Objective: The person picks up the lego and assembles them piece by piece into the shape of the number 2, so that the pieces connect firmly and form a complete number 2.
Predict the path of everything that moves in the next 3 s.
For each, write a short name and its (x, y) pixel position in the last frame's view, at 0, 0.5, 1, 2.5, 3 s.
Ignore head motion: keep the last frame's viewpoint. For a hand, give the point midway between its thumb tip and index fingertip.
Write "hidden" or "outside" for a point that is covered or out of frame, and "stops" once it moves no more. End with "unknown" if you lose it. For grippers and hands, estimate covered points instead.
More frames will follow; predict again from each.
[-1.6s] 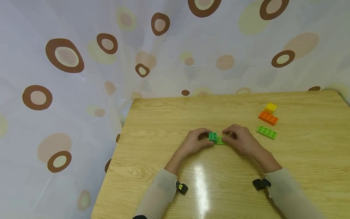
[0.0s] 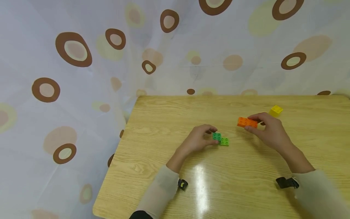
orange rectangular brick: (248, 123) (223, 134) stops
right hand: (247, 123) (223, 135) stops

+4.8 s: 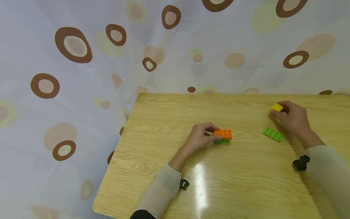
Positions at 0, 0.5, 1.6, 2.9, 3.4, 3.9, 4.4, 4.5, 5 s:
lime green flat plate: (273, 134) (273, 134) (273, 134) (273, 134) (273, 134) (274, 133) (249, 121) (241, 120) (225, 127)
yellow square brick: (277, 109) (252, 104) (229, 130) (229, 130) (229, 131) (229, 130) (228, 130) (228, 130) (227, 134)
right hand: (274, 107) (251, 105) (228, 130) (233, 128) (272, 121) (273, 131) (250, 122) (243, 121) (227, 127)

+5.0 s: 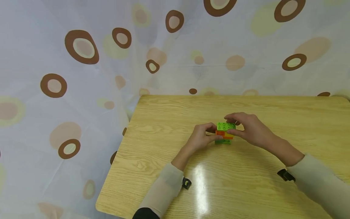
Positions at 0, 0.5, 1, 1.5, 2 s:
lime green flat plate: (225, 142) (225, 143) (225, 142) (227, 148) (225, 152)

